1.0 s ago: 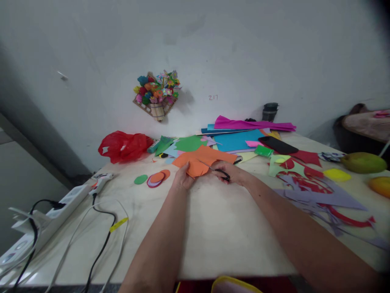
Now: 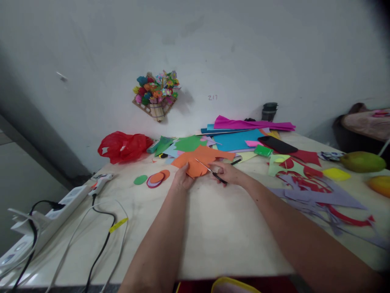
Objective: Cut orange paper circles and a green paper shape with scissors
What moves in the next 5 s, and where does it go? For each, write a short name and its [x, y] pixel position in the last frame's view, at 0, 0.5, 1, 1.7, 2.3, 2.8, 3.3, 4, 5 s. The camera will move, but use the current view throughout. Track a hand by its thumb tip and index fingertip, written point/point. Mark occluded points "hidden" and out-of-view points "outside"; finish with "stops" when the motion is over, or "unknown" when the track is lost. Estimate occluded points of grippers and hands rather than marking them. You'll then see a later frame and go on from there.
right hand: [209, 177]/[205, 165] [209, 173]/[217, 177] unknown

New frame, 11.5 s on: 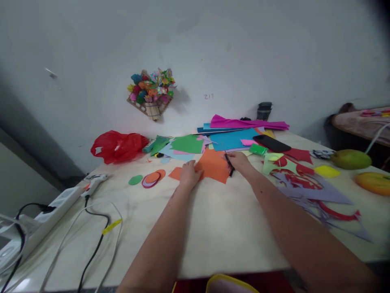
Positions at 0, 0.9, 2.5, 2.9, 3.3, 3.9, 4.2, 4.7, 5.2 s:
black-handled scissors: [229, 164] [227, 164] [217, 163] [213, 165] [208, 167] stops
large orange paper sheet: [214, 165] [214, 159] [192, 149] [184, 146] [184, 147] [182, 158] stops
small orange paper piece: [177, 173] [191, 180] stops
left hand: [203, 170]/[196, 164] [204, 160]/[198, 163] [188, 155]/[186, 156] [181, 156]/[180, 153] [183, 156]/[182, 154] [184, 157]/[183, 157] [189, 159]/[187, 155] [188, 157]/[185, 155] [185, 160]/[183, 156]
right hand: [218, 156]/[222, 161] [217, 156]/[222, 161] [207, 161]/[214, 164] [207, 165]/[211, 169] [201, 167]/[206, 172] [201, 165]/[203, 171] [201, 163]/[204, 170] [199, 164]/[204, 170] [199, 167]/[204, 165]

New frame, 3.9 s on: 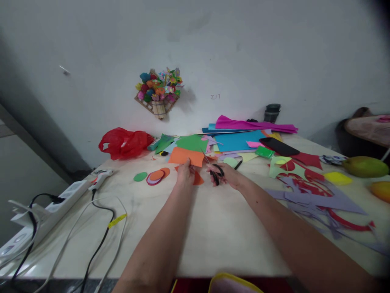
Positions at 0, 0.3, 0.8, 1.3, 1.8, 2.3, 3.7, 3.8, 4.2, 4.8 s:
large orange paper sheet: [187, 157] [189, 155] [190, 157] [189, 157] [197, 152] [199, 151] [203, 151] [204, 151] [210, 153] [210, 153]
left hand: [189, 157]/[188, 156] [193, 159]/[191, 154] [193, 156]/[190, 154] [190, 159]/[187, 155] [196, 161]/[194, 155] [197, 161]/[197, 156] [196, 158]/[194, 158] [197, 158]/[194, 158] [202, 161]/[201, 161] [201, 160]/[200, 161]
right hand: [205, 165]/[208, 172] [206, 163]/[208, 170] [204, 164]/[209, 170] [204, 167]/[209, 166] [206, 166]/[212, 170] [206, 164]/[214, 170] [210, 170]/[213, 167] [211, 170]/[213, 169] [209, 167]/[217, 173] [211, 167]/[218, 173]

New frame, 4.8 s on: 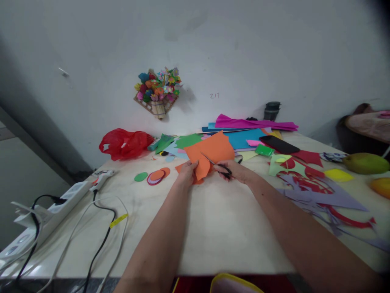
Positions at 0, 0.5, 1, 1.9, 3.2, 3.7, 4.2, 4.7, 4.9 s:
large orange paper sheet: [210, 152] [208, 156] [209, 155] [207, 156] [215, 156] [215, 155] [221, 153] [222, 151] [221, 156]

